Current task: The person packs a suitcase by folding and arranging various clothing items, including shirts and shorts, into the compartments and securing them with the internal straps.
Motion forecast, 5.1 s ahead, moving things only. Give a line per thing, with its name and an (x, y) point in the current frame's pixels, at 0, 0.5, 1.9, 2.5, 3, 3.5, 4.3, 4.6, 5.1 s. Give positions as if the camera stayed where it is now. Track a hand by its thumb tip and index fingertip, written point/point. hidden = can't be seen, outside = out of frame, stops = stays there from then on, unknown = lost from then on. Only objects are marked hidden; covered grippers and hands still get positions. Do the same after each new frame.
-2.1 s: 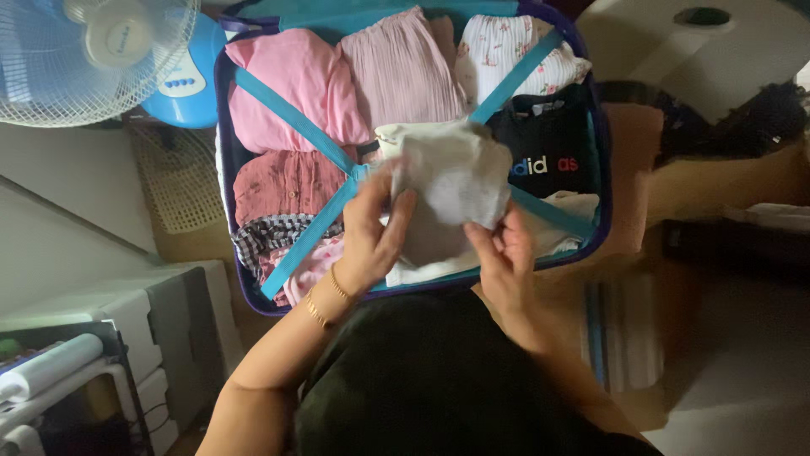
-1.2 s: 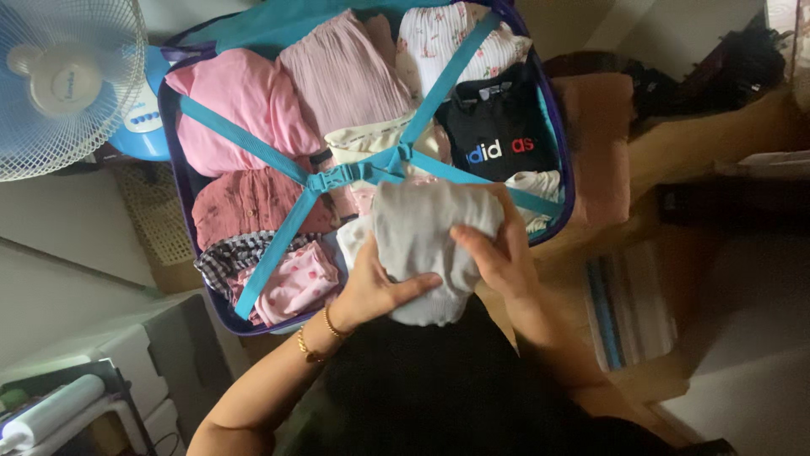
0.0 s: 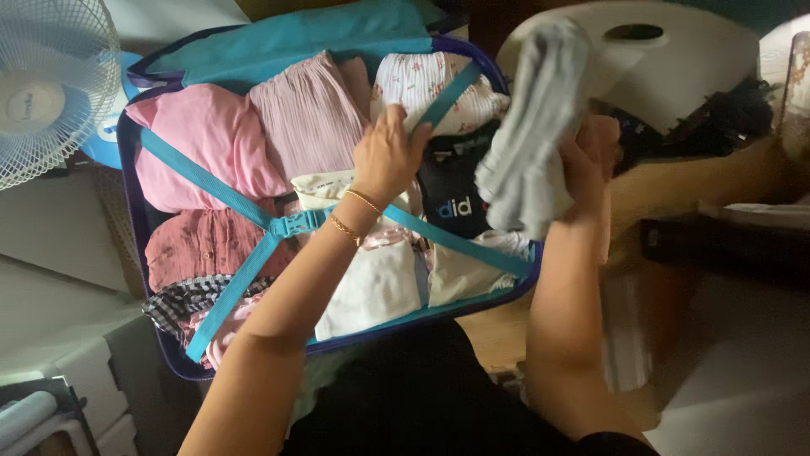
light grey folded garment: (537, 127) (486, 165) (483, 127) (465, 156) (441, 145) (451, 150) (439, 111) (442, 132) (423, 107)
left hand: (435, 128)/(413, 114) (413, 135)/(427, 137) (428, 114)/(432, 94) (432, 111)/(430, 104) (394, 110)/(396, 98) (448, 114)/(425, 103) (433, 84)/(410, 71) (436, 137)/(442, 95) (413, 120)/(408, 86)
right hand: (543, 122)/(578, 70) (504, 138)/(473, 119) (452, 154)/(449, 132) (465, 112)/(449, 91) (493, 105)/(480, 101) (487, 109)/(502, 94) (482, 97)/(488, 86) (462, 138)/(475, 114) (458, 111)/(467, 96)

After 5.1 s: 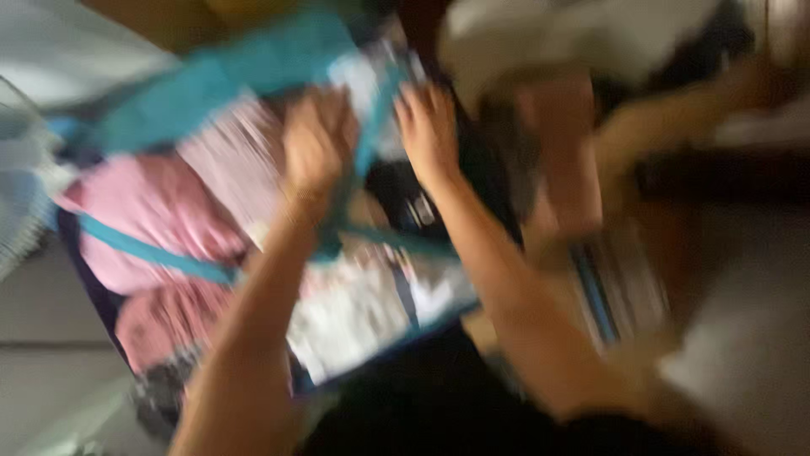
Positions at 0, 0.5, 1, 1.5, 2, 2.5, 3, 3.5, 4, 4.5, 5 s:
dark grey heathered shorts: (509, 149) (509, 149) (550, 159) (583, 151) (315, 302) (207, 301) (266, 301) (247, 317) (241, 297) (255, 268) (239, 267)
left hand: (357, 124)/(343, 88) (322, 225)/(310, 193) (338, 226)/(324, 193) (397, 275)/(389, 234) (369, 347)/(344, 268) (147, 317)/(90, 298) (231, 394)/(208, 354) (157, 364)/(93, 353) (270, 418)/(248, 391) (205, 365)/(206, 351) (169, 345)/(164, 359)
right hand: (402, 107)/(409, 90) (580, 156)/(585, 156) (563, 205)/(571, 213) (652, 137)/(680, 128) (506, 226)/(501, 182) (369, 288)/(362, 275) (380, 297)/(373, 264) (337, 245)/(324, 223) (419, 289)/(397, 286) (413, 232)/(418, 214) (399, 220)/(415, 218)

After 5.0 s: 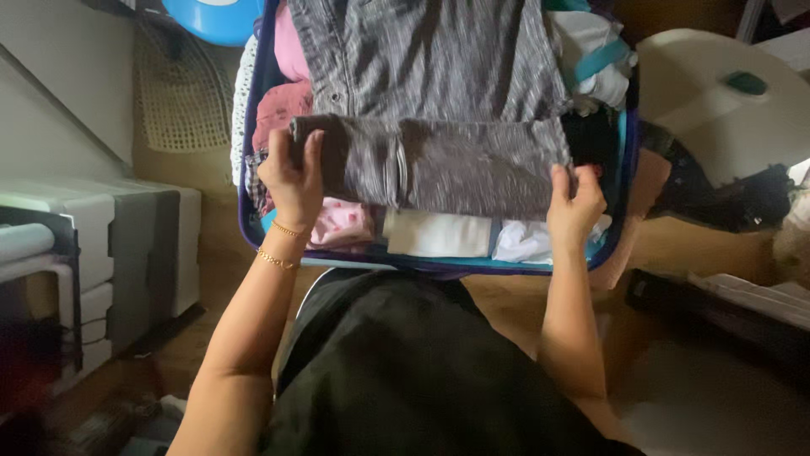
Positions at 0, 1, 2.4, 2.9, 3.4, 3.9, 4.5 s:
dark grey heathered shorts: (428, 111) (428, 138) (434, 194) (431, 183) (449, 186) (473, 195) (484, 187)
left hand: (322, 140)/(307, 149) (326, 73)/(303, 57) (335, 197)/(311, 171) (328, 188)/(300, 176) (357, 210)/(345, 179) (400, 212)/(393, 153) (430, 181)/(409, 143)
right hand: (556, 169)/(566, 177) (505, 34)/(520, 4) (462, 203)/(485, 161) (492, 218)/(487, 200) (365, 262)/(393, 199) (412, 240)/(414, 196) (382, 266)/(408, 219)

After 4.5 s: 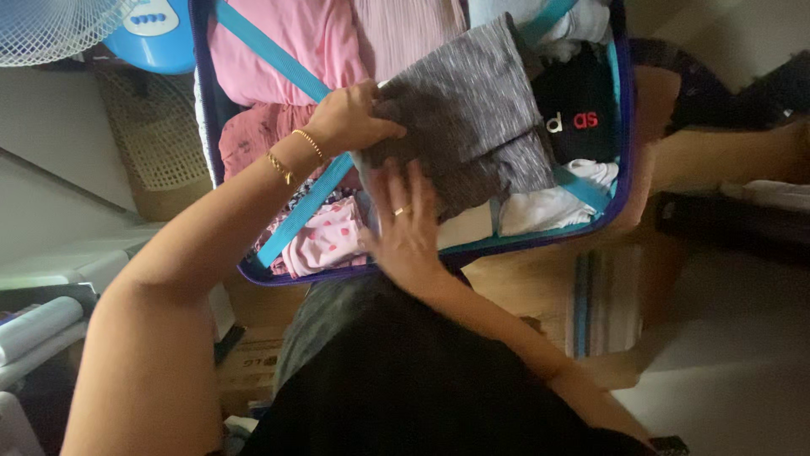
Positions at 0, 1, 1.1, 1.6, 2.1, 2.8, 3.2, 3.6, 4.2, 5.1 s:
dark grey heathered shorts: (458, 124) (478, 113) (478, 114) (461, 108) (530, 163) (566, 202) (622, 167) (540, 59) (425, 43) (409, 49)
left hand: (402, 132)/(373, 96) (452, 107)/(423, 89) (457, 105)/(422, 92) (439, 168)/(412, 132) (503, 133)/(495, 101) (540, 140)/(514, 103) (444, 60)/(430, 10) (451, 64)/(438, 11) (368, 22)/(363, 7) (383, 26)/outside
right hand: (369, 229)/(381, 174) (470, 169)/(477, 129) (441, 177)/(454, 128) (441, 164)/(472, 105) (538, 204)/(559, 150) (596, 215)/(602, 173) (639, 180)/(639, 131) (571, 77)/(556, 1) (403, 26)/(391, 26) (425, 105)/(405, 15)

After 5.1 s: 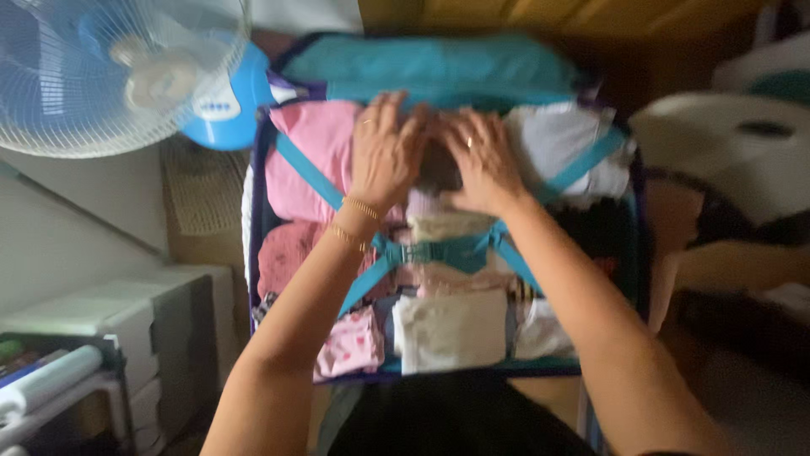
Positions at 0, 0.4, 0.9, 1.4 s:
dark grey heathered shorts: (437, 155) (443, 170) (449, 166) (455, 162)
left hand: (416, 136)/(412, 98) (429, 185)/(420, 124) (404, 185)/(437, 130) (439, 216)/(451, 132)
right hand: (445, 198)/(434, 126) (468, 212)/(460, 138) (485, 209)/(481, 140) (475, 210)/(488, 142)

